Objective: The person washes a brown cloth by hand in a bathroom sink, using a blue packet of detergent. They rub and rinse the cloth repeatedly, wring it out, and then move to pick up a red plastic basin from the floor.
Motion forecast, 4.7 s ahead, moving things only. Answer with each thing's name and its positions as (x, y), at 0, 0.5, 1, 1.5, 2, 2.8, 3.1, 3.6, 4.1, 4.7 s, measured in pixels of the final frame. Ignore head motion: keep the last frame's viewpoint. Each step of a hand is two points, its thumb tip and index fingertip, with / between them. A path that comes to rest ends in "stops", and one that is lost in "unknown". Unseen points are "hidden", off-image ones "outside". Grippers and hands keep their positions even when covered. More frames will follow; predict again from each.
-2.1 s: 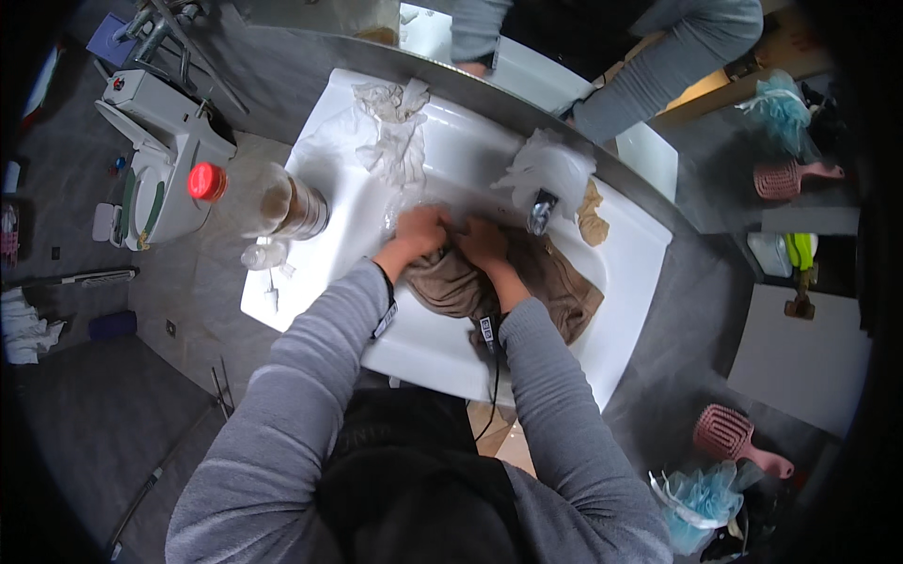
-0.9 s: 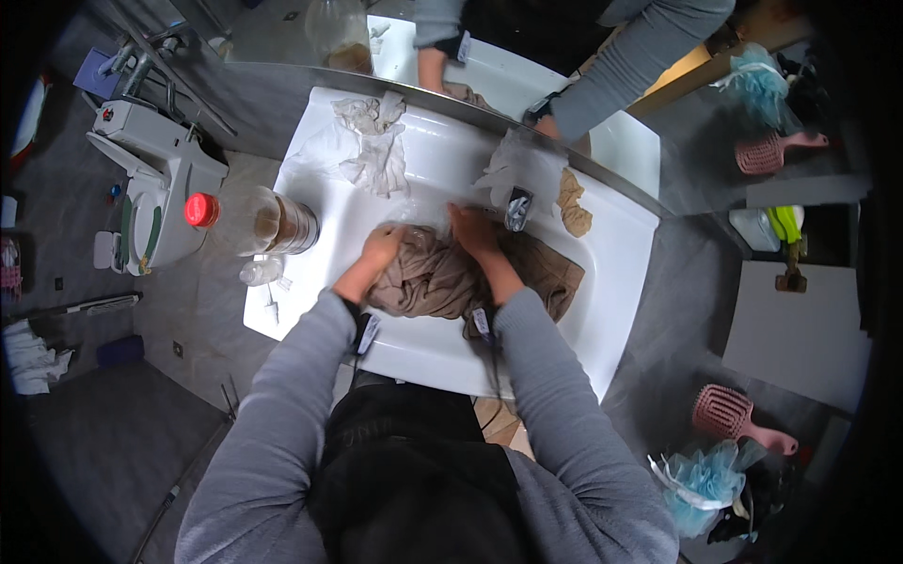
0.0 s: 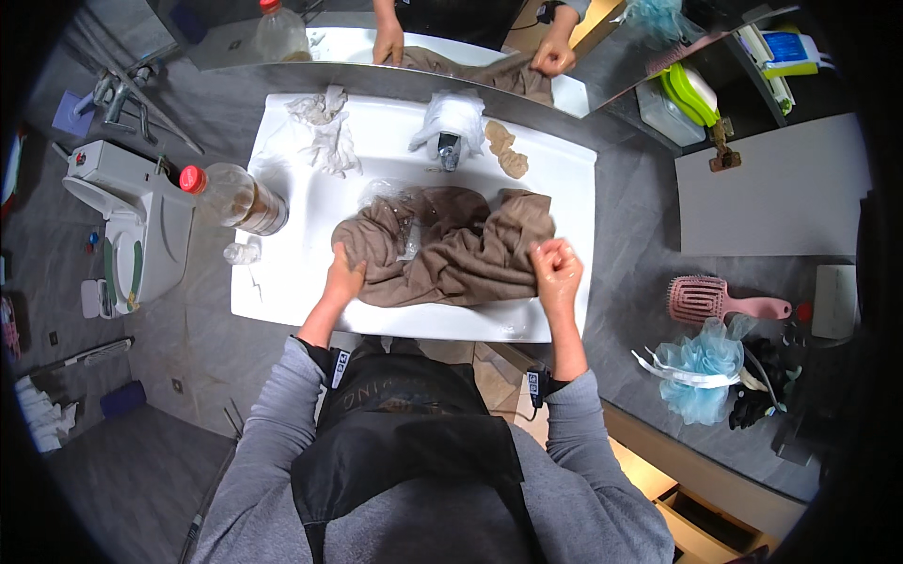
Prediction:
brown cloth: (451, 254) (439, 252) (441, 249) (445, 248) (434, 246) (430, 254) (431, 254) (432, 255) (433, 252) (416, 261)
left hand: (363, 260)/(338, 240) (362, 269)/(341, 238) (406, 234)/(396, 211) (374, 215)/(370, 218) (355, 239)/(342, 234) (317, 297)/(312, 293) (320, 301)/(326, 288) (356, 319)/(355, 295) (390, 303)/(398, 317) (350, 298)/(323, 266)
right hand: (534, 246)/(542, 255) (437, 219)/(460, 205) (418, 281)/(432, 272) (405, 258)/(426, 231) (451, 226)/(449, 212) (442, 317)/(435, 291) (443, 316)/(443, 299) (459, 307)/(457, 297) (437, 307)/(432, 294) (399, 247)/(386, 226)

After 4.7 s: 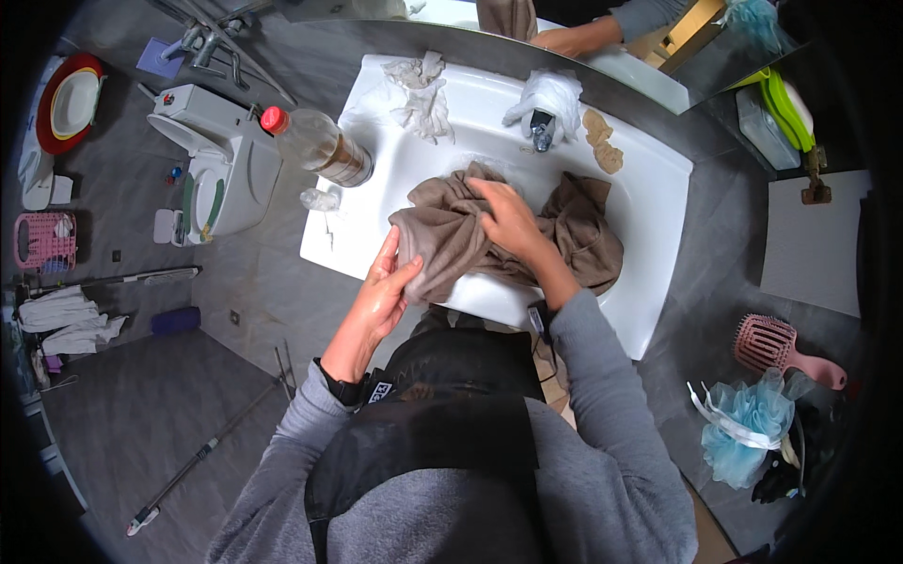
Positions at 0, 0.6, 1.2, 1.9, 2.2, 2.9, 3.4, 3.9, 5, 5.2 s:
brown cloth: (494, 237) (529, 231) (530, 229) (514, 229) (516, 225) (521, 224) (517, 219) (510, 222) (506, 227) (505, 229)
left hand: (418, 260)/(399, 225) (483, 253)/(509, 203) (510, 254)/(522, 244) (501, 196)/(491, 192) (498, 187)/(494, 181) (488, 194)/(497, 194) (489, 198)/(500, 205) (425, 195)/(438, 199) (416, 235)/(440, 236) (416, 249)/(430, 243)
right hand: (479, 221)/(469, 196) (590, 255)/(598, 252) (578, 211)/(566, 201) (525, 195)/(529, 195) (526, 182)/(528, 180) (481, 173)/(487, 190) (488, 167)/(492, 183) (526, 187)/(517, 193) (482, 249)/(488, 237) (485, 274)/(490, 265)

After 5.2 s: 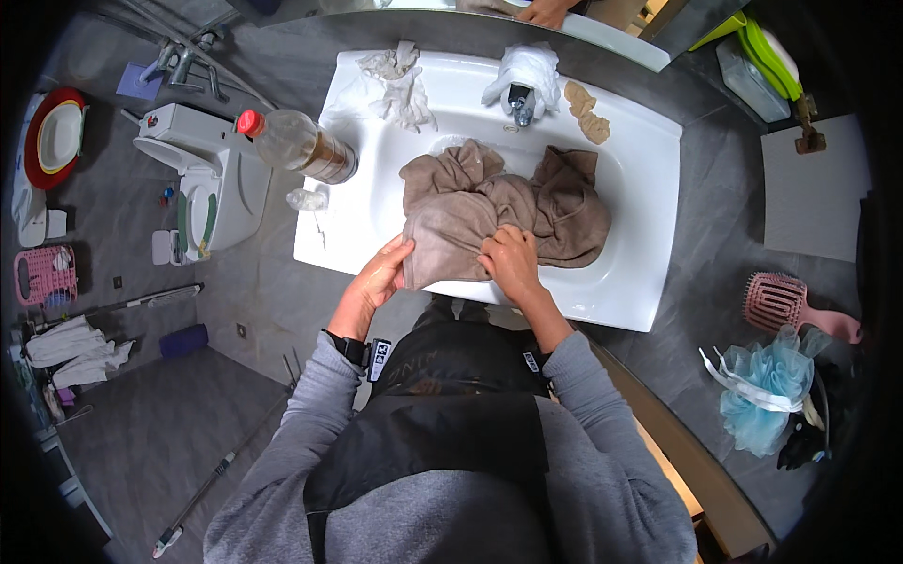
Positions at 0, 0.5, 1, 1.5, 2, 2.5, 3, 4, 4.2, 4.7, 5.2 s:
brown cloth: (497, 210) (497, 215) (498, 218) (498, 217) (502, 214) (509, 210) (507, 209) (504, 209) (503, 209) (523, 205) (519, 205)
left hand: (408, 239)/(422, 232) (425, 273)/(446, 279) (426, 262)/(454, 279) (427, 270)/(442, 276) (421, 259)/(433, 254) (446, 235)/(451, 245) (441, 212)/(455, 222) (424, 207)/(436, 221) (416, 208)/(429, 221) (442, 195)/(459, 201) (469, 194)/(478, 202)
right hand: (481, 258)/(485, 248) (514, 283)/(517, 270) (516, 285)/(515, 276) (518, 285)/(518, 274) (472, 272)/(475, 258) (500, 220)/(491, 239) (505, 215)/(493, 226) (511, 203)/(489, 218) (507, 202)/(485, 216) (448, 185)/(459, 190) (471, 171)/(475, 173)

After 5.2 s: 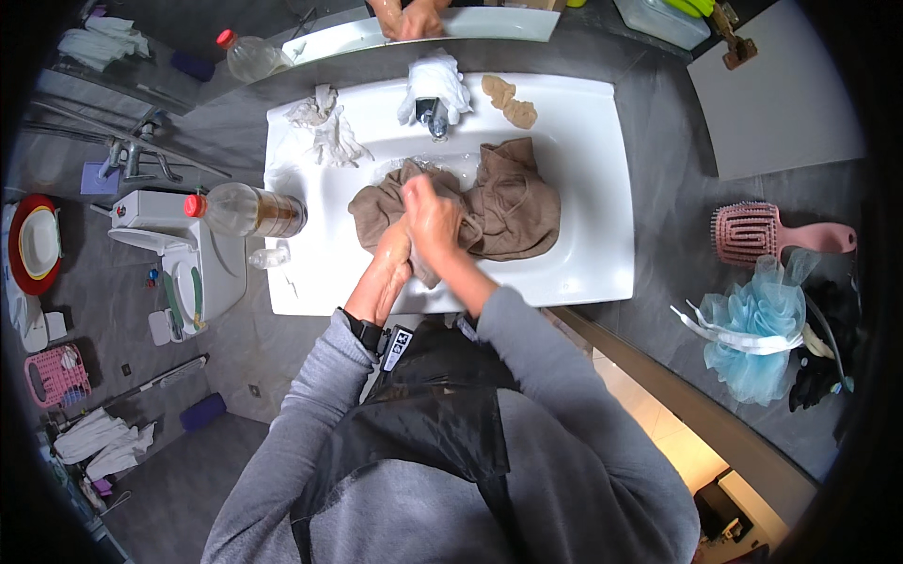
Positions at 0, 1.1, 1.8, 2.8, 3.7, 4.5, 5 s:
brown cloth: (460, 211) (451, 217) (451, 211) (452, 218) (440, 223) (457, 218) (458, 216)
left hand: (415, 213)/(426, 218) (325, 236)/(361, 233) (386, 241)/(383, 232) (349, 287)/(337, 287) (357, 258)/(357, 237) (356, 300)/(364, 277) (354, 283)/(361, 269)
right hand: (403, 194)/(408, 194) (405, 227)/(406, 194) (516, 141)/(521, 159) (443, 237)/(442, 214) (435, 212)/(428, 186) (471, 269)/(462, 250) (456, 272)/(447, 248)

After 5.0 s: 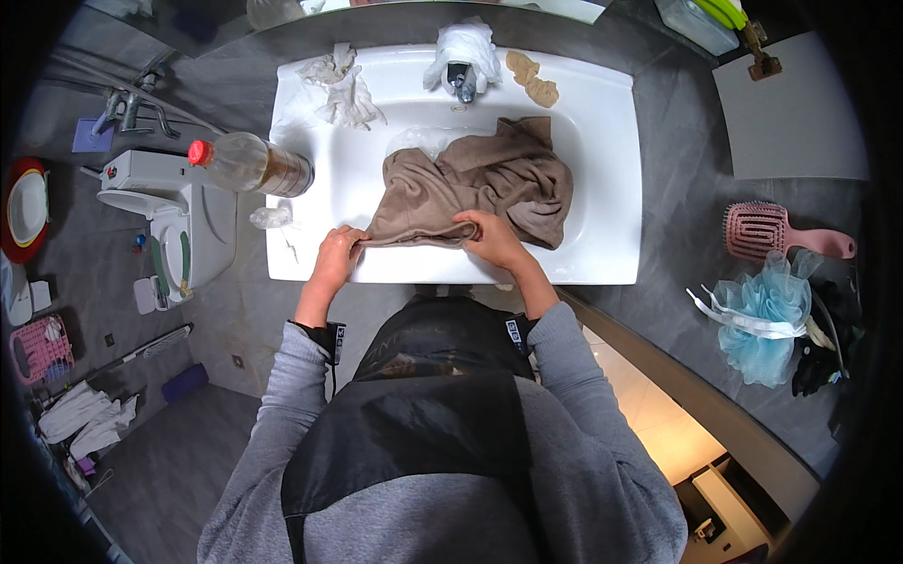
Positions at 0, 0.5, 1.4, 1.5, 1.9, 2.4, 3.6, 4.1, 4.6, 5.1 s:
left hand: (358, 249)/(366, 235) (327, 228)/(338, 239) (449, 207)/(477, 241) (438, 194)/(486, 224) (355, 194)/(389, 185) (364, 217)/(393, 213) (422, 218)/(423, 183) (429, 216)/(430, 198) (381, 258)/(383, 233) (272, 361)/(272, 339)
right hand: (465, 243)/(457, 218) (455, 200)/(454, 192) (506, 205)/(511, 194) (480, 215)/(486, 199) (422, 272)/(416, 254) (441, 197)/(428, 176) (562, 188)/(562, 180) (482, 196)/(482, 179) (493, 202)/(486, 186) (465, 187)/(464, 175)

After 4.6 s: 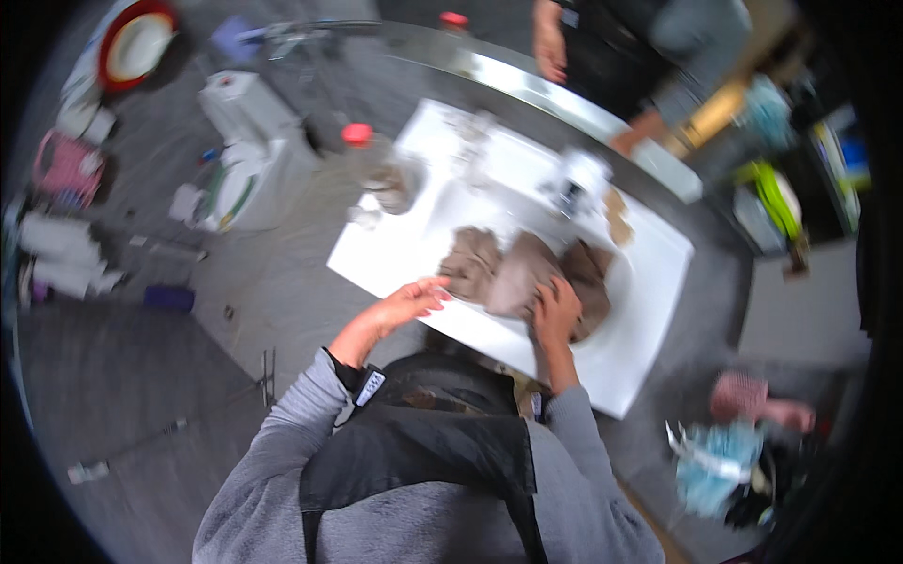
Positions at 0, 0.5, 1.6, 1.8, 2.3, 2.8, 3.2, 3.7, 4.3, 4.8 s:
left hand: (440, 302)/(448, 283) (297, 332)/(304, 315) (245, 293)/(253, 283) (303, 303)/(312, 292) (381, 307)/(387, 300) (494, 300)/(495, 267) (472, 296)/(484, 291) (447, 291)/(450, 287) (450, 331)/(453, 308) (448, 334)/(452, 307)
right hand: (541, 302)/(542, 287) (529, 279)/(532, 270) (419, 346)/(424, 338) (494, 357)/(502, 348) (529, 291)/(531, 283) (523, 308)/(524, 303) (520, 298)/(515, 273) (506, 251)/(507, 264) (506, 274)/(506, 290) (500, 277)/(502, 291)

